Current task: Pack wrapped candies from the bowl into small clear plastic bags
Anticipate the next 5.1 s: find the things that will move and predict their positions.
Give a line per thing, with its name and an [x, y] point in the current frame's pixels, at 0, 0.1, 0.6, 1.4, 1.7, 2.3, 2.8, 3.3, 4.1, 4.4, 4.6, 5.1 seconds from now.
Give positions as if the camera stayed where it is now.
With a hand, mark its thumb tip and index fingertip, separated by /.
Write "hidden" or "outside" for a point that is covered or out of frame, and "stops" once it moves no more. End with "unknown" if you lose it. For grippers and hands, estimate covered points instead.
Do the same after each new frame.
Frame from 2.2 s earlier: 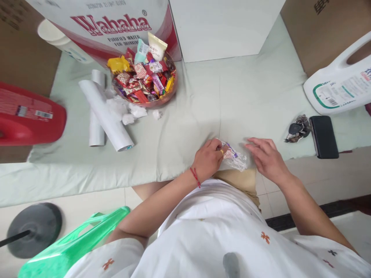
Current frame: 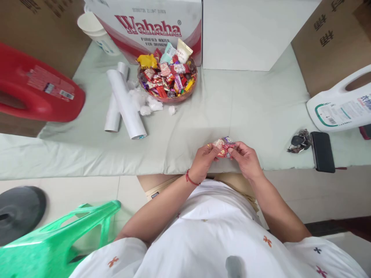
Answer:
plastic-wrapped bundle of candies: [224, 148] [225, 150] [266, 146] [291, 56] stops
clear plastic wrap piece: [172, 110] [172, 110] [172, 110] [172, 110] [177, 117] [201, 148] [203, 153] [207, 148] [215, 148] [215, 150] [222, 148] [224, 152]
left hand: [223, 145]/[222, 151] [225, 147]/[224, 155] [212, 159]/[212, 163] [171, 122]/[169, 120] [174, 115]/[175, 118] [201, 146]/[197, 150] [199, 149]/[196, 157] [200, 150]/[200, 156] [195, 147]/[201, 153] [215, 151]/[206, 144] [209, 151]/[204, 149] [216, 150]/[212, 151]
right hand: [229, 148]/[229, 149] [227, 152]/[227, 152] [262, 138]/[265, 141] [257, 148]/[255, 148] [256, 151]/[253, 150] [212, 145]/[213, 147] [208, 148]/[208, 149] [214, 144]/[212, 139] [226, 138]/[225, 140] [223, 146]/[222, 146] [236, 142]/[236, 142] [237, 148]/[235, 146]

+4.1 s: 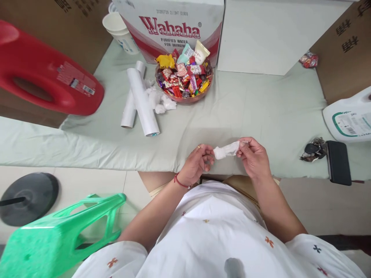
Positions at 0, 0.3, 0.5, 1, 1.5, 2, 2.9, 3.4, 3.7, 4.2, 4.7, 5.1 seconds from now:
clear plastic wrap piece: [227, 150] [226, 153] [235, 151] [237, 155] [241, 152] [246, 155] [242, 155] [244, 160] [237, 167] [226, 148] [231, 143] [229, 148]
left hand: [209, 148]/[212, 154] [227, 153]/[218, 146] [222, 153]/[215, 151] [228, 152]/[223, 153] [216, 163]/[217, 157] [216, 159]/[220, 155] [234, 165]/[229, 163] [244, 167]/[239, 157] [238, 160]/[232, 162] [223, 139]/[215, 144] [218, 136]/[218, 144] [230, 151]/[224, 154]
right hand: [240, 141]/[238, 143] [237, 149]/[235, 149] [251, 146]/[250, 146] [251, 152]/[249, 150] [266, 146]/[267, 145] [267, 145]/[269, 146] [258, 141]/[261, 143] [252, 153]/[255, 153] [249, 154]/[249, 152] [243, 137]/[235, 139] [235, 137]/[234, 142] [231, 137]/[230, 142]

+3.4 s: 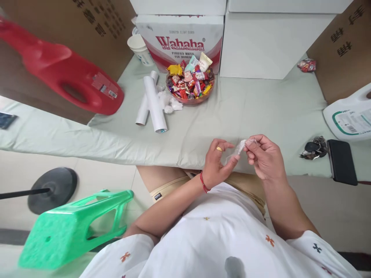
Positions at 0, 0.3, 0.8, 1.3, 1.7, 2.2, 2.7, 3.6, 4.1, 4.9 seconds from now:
clear plastic wrap piece: [238, 149] [232, 155] [224, 140] [229, 137] [228, 142] [225, 138] [227, 137] [239, 139] [228, 133] [223, 136]
left hand: [239, 156]/[235, 148] [233, 149]/[229, 153] [221, 131]/[215, 138] [216, 130]/[218, 139] [228, 143]/[223, 148] [224, 140]/[221, 145] [220, 134]/[219, 144] [225, 142]/[220, 147] [222, 139]/[221, 143] [213, 136]/[209, 140]
right hand: [245, 141]/[249, 143] [242, 142]/[244, 143] [239, 129]/[233, 133] [233, 131]/[232, 137] [230, 132]/[229, 138] [229, 140]/[229, 143] [232, 136]/[232, 141] [237, 140]/[242, 141] [241, 134]/[230, 145] [235, 143]/[237, 147]

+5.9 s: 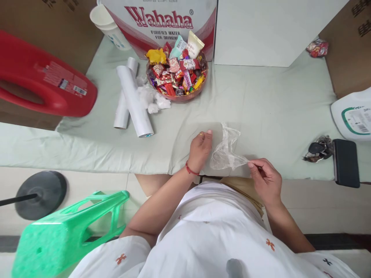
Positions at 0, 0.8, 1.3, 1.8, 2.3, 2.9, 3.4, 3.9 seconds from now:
clear plastic wrap piece: [227, 151] [223, 150] [217, 146] [195, 146] [194, 151] [203, 151] [206, 151] [210, 148]
left hand: [211, 131]/[211, 141] [215, 135]/[212, 147] [206, 139]/[206, 151] [184, 134]/[186, 146] [180, 143]/[186, 154] [178, 139]/[179, 151] [180, 140]/[181, 152] [178, 140]/[181, 148]
right hand: [250, 165]/[247, 165] [255, 164]/[252, 160] [228, 135]/[227, 141] [226, 131]/[223, 136] [201, 134]/[198, 144] [222, 129]/[223, 140] [226, 131]/[227, 140] [238, 131]/[239, 140]

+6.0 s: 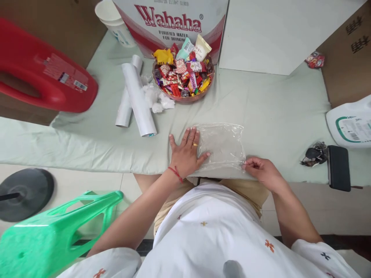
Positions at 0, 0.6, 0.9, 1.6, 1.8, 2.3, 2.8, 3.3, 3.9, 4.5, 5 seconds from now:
clear plastic wrap piece: [220, 146] [220, 146] [218, 147] [217, 149] [219, 150] [217, 151] [213, 153] stops
yellow wrapped candy: [205, 84] [205, 84] [205, 84] [205, 84] [205, 84] [205, 84] [205, 84] [205, 84] [201, 86] [207, 119] [204, 146]
left hand: [208, 153]/[201, 131] [201, 148]/[201, 132] [199, 147]/[201, 132] [196, 144]/[200, 132] [203, 141]/[200, 132] [205, 151]/[198, 131] [204, 152]/[197, 132] [203, 150]/[197, 132] [202, 150]/[197, 131] [203, 150]/[198, 131] [206, 153]/[196, 131]
right hand: [242, 165]/[244, 168] [201, 175]/[199, 171] [203, 172]/[200, 173] [193, 176]/[191, 175] [191, 179]/[188, 177] [240, 175]/[240, 157] [233, 100]/[229, 101] [180, 86]/[177, 70] [203, 88]/[200, 86] [204, 112]/[203, 114] [204, 139]/[202, 143]

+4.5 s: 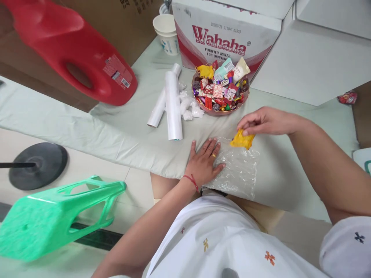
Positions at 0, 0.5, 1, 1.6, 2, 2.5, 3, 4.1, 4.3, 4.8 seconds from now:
yellow wrapped candy: [242, 140] [227, 162] [227, 164] [227, 164] [227, 164] [227, 164] [227, 164] [231, 167] stops
dark brown wrapped candy: [243, 84] [243, 84] [243, 84] [243, 85] [244, 103] [228, 155] [228, 161] [237, 162] stops
right hand: [241, 132]/[235, 132] [226, 154]/[223, 157] [251, 93]/[248, 90] [235, 84]/[244, 84] [239, 110]/[243, 99] [227, 159]/[223, 157] [228, 164]/[219, 158] [229, 170]/[224, 160] [230, 171]/[225, 162] [246, 178]/[238, 173]

